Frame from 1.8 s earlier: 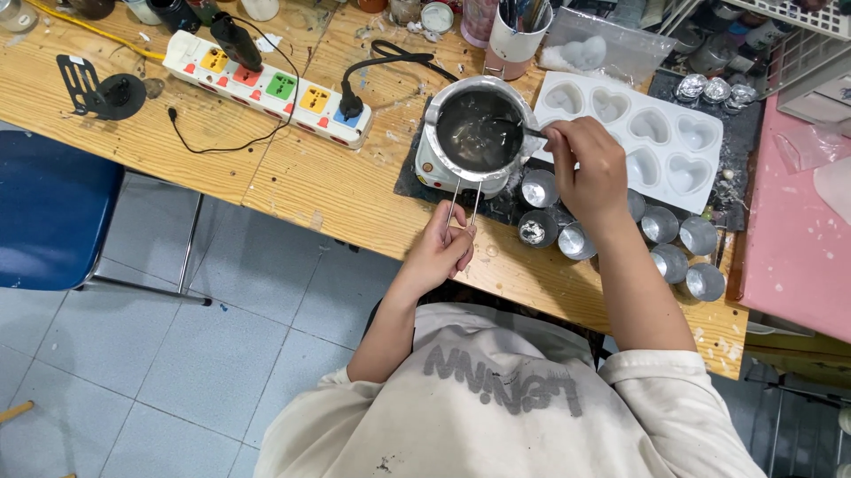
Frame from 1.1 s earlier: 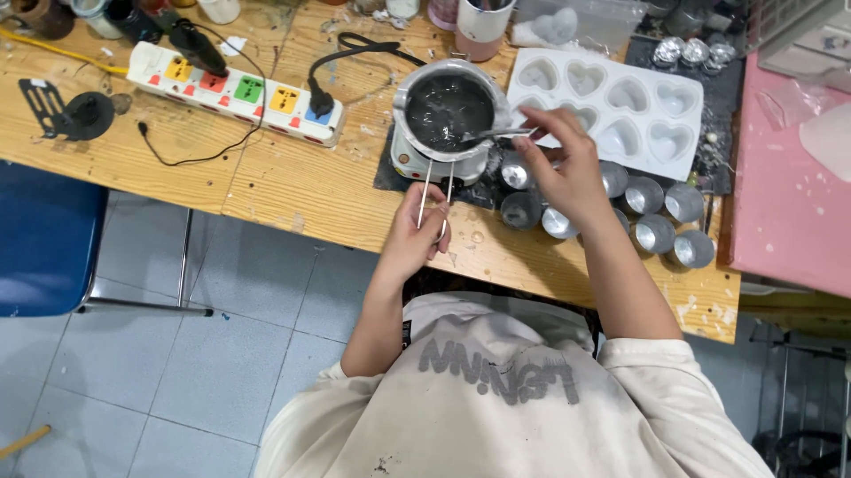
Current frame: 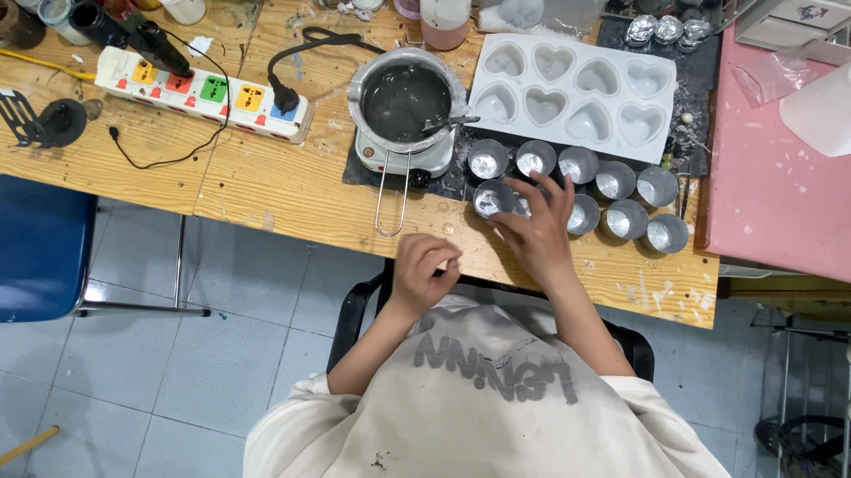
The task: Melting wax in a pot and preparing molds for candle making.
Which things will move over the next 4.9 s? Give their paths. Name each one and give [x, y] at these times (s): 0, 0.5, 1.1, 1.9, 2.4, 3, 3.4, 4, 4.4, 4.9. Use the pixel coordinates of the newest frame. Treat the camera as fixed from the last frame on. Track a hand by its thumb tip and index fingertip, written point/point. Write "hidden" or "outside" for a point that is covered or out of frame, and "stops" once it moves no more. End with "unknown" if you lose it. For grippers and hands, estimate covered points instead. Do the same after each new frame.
small metal cup: [493, 199] [489, 147] [482, 146] hidden hidden hidden hidden hidden hidden hidden
small metal cup: [525, 207] [524, 205] [523, 201] [488, 141] hidden hidden hidden hidden hidden hidden
small metal cup: [536, 159] [536, 159] [536, 159] [532, 154] [497, 132] [493, 139] [497, 147] hidden hidden hidden
small metal cup: [577, 165] [577, 165] [577, 165] [577, 165] [577, 165] [577, 165] [566, 162] [498, 142] [499, 143] hidden
small metal cup: [614, 181] [614, 181] [614, 181] [614, 181] [614, 181] [614, 181] [614, 181] [614, 181] [601, 172] [508, 139]
left hand: [454, 255]/[450, 252] [484, 194]/[479, 163] [484, 191]/[474, 157] [489, 189]/[473, 146] [493, 188]/[466, 141] [494, 189]/[468, 138] [501, 188]/[480, 140] [500, 181]/[474, 136] [499, 176]/[476, 135] [488, 180]/[476, 131]
right hand: [494, 227]/[497, 221] [496, 174]/[493, 161] [520, 229]/[526, 218] [521, 182]/[530, 167] [500, 161]/[503, 144] [493, 168]/[496, 158] [531, 175]/[545, 154] [504, 167]/[503, 156] [586, 173]/[603, 171] [514, 164]/[516, 153]

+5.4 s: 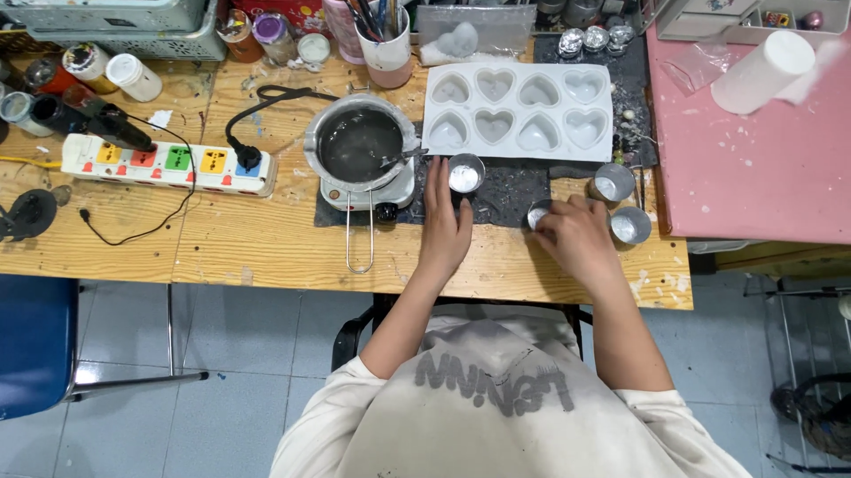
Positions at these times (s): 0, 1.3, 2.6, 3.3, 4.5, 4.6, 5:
small metal cup: [541, 216] [496, 168] hidden hidden hidden hidden hidden
small metal cup: [613, 182] [613, 182] [545, 162] [524, 164] hidden hidden hidden
small metal cup: [630, 226] [630, 226] [630, 226] [624, 217] [595, 168] [604, 169] [602, 162]
small metal cup: hidden hidden hidden [501, 193] [577, 191] stops
left hand: [465, 203]/[445, 160] [507, 191]/[471, 138] [524, 195]/[510, 146] [524, 195]/[503, 146] [528, 194]/[527, 163] [524, 192]/[522, 164] [481, 150]/[480, 134]
right hand: [536, 242]/[543, 233] [583, 228]/[592, 227] [524, 185]/[568, 129] [597, 218]/[632, 188] [564, 181]/[617, 140] [553, 182]/[632, 141] [507, 153]/[497, 152]

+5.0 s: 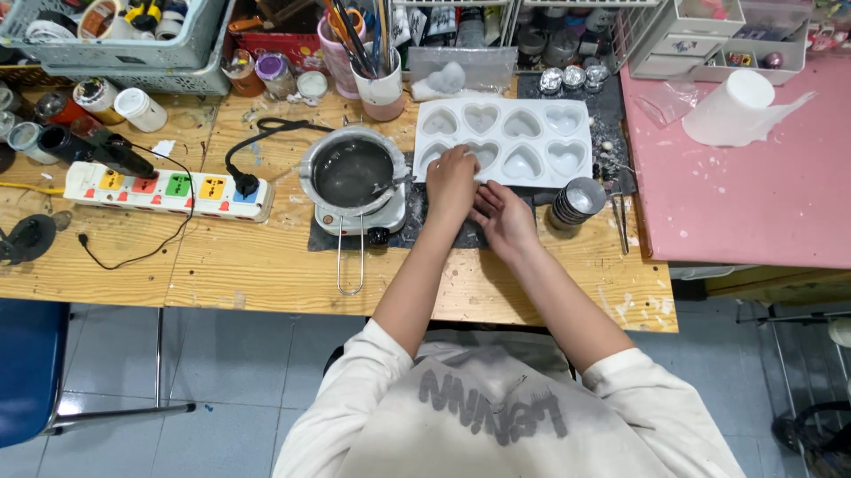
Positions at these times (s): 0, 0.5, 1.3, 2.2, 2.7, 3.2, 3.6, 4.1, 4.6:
gray wax heart: [484, 155] [489, 153] [485, 152] [473, 146] [473, 148] [497, 156] [496, 146] stops
left hand: [470, 182]/[469, 167] [483, 178]/[479, 166] [477, 169]/[477, 135] [488, 156]/[469, 128] [493, 157]/[470, 121] [510, 187]/[494, 121] [461, 143]/[475, 135] [485, 151]/[490, 152] [493, 157]/[494, 150]
right hand: [496, 184]/[485, 184] [501, 160]/[481, 172] [493, 175]/[486, 173] [500, 169]/[486, 165] [497, 188]/[516, 181] [515, 155]/[511, 148] [503, 161]/[508, 147] stops

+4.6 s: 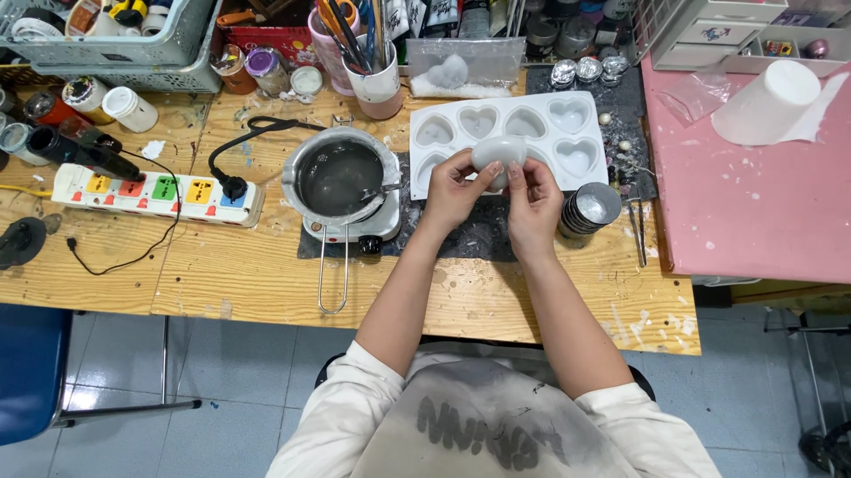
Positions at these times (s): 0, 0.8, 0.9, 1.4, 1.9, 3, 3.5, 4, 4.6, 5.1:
gray wax heart: [499, 158] [493, 162] [490, 164] [494, 167] [495, 167] [490, 167] [490, 174] [474, 163] [478, 168] [478, 169]
left hand: [497, 166]/[498, 158] [494, 175]/[498, 180] [491, 173]/[497, 184] [487, 174]/[499, 186] [504, 179]/[506, 169] [482, 164]/[495, 183] [490, 168]/[500, 179] [475, 161]/[481, 178] [485, 165]/[483, 181] [486, 161]/[476, 180]
right hand: [513, 166]/[509, 161] [502, 169]/[503, 165] [501, 168]/[497, 166] [510, 169]/[502, 166] [514, 168]/[507, 163] [503, 177]/[493, 152] [510, 164]/[508, 154] [478, 177]/[498, 180] [488, 177]/[495, 178] [491, 176]/[498, 176]

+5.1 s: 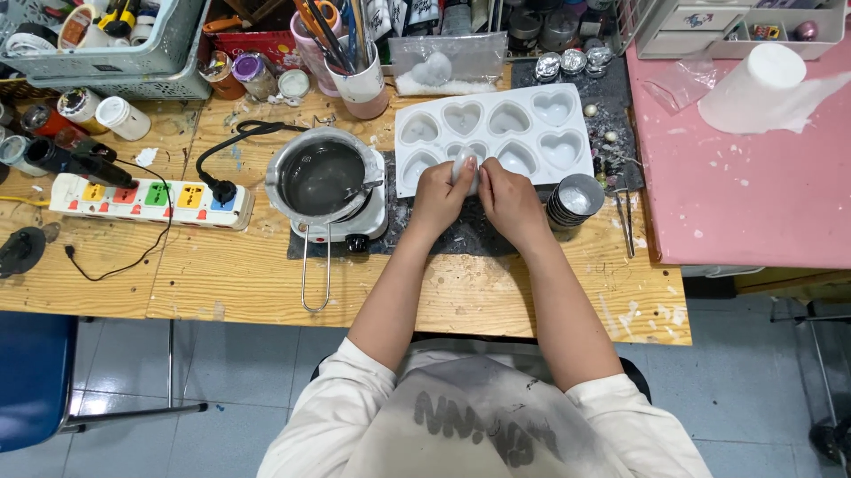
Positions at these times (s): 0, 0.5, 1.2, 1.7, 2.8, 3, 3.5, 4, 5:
gray wax heart: [465, 169] [469, 175] [470, 177] [467, 177] [474, 179] [477, 182] [476, 179] [476, 175] [481, 173]
candle wick with metal tab: hidden hidden hidden hidden [486, 169] [495, 165] [517, 161] [642, 109] hidden
left hand: [472, 160]/[465, 180] [463, 153]/[475, 175] [483, 182]/[473, 189] [476, 180]/[461, 191] [470, 160]/[476, 187] [472, 163]/[478, 188] [469, 159]/[477, 184] [471, 157]/[478, 187] [467, 163]/[485, 183]
right hand: [478, 175]/[485, 175] [480, 175]/[485, 175] [483, 175]/[485, 183] [480, 177]/[484, 190] [485, 172]/[497, 181] [496, 163]/[506, 177] [519, 155]/[516, 166] [654, 88]/[648, 103] [494, 166]/[485, 171]

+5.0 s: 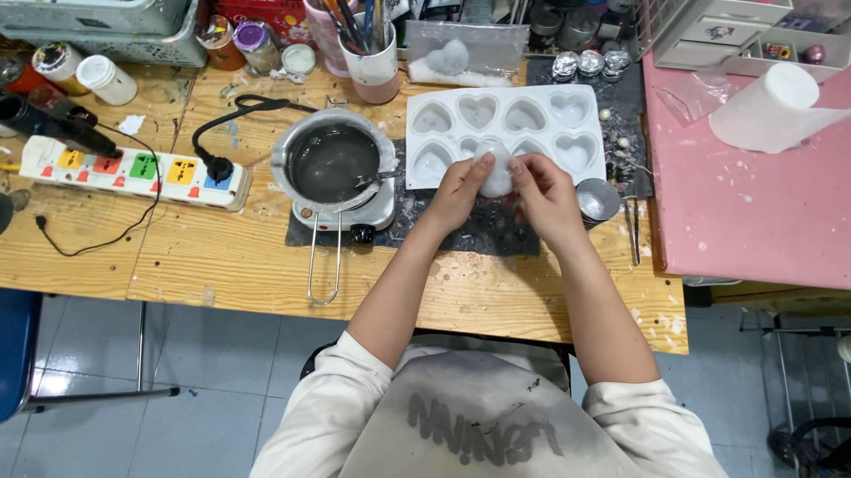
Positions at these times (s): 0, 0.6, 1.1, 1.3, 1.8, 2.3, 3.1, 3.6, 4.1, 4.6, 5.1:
metal spoon: [376, 178] [376, 178] [376, 178] [376, 178] [376, 178] [376, 178] [376, 178] [389, 188] [367, 201] [351, 184] [389, 196]
gray wax heart: [495, 171] [507, 167] [514, 166] [509, 161] [363, 157] [346, 175] stops
left hand: [487, 160]/[501, 182] [496, 161]/[527, 146] [508, 167]/[519, 150] [500, 161]/[510, 144] [501, 163]/[524, 150] [508, 162]/[521, 144] [477, 176]/[467, 145] [482, 177]/[472, 159] [458, 322]/[456, 290] [359, 281]/[325, 249] [360, 281]/[332, 248]
right hand: [515, 166]/[504, 170] [499, 193]/[502, 182] [508, 187]/[498, 178] [505, 181]/[507, 163] [376, 154]/[368, 132] [370, 164]/[368, 153] [527, 103]/[527, 95] [422, 171]/[420, 145] [381, 205]/[377, 199] [374, 190]/[375, 184] [414, 176]/[404, 187]

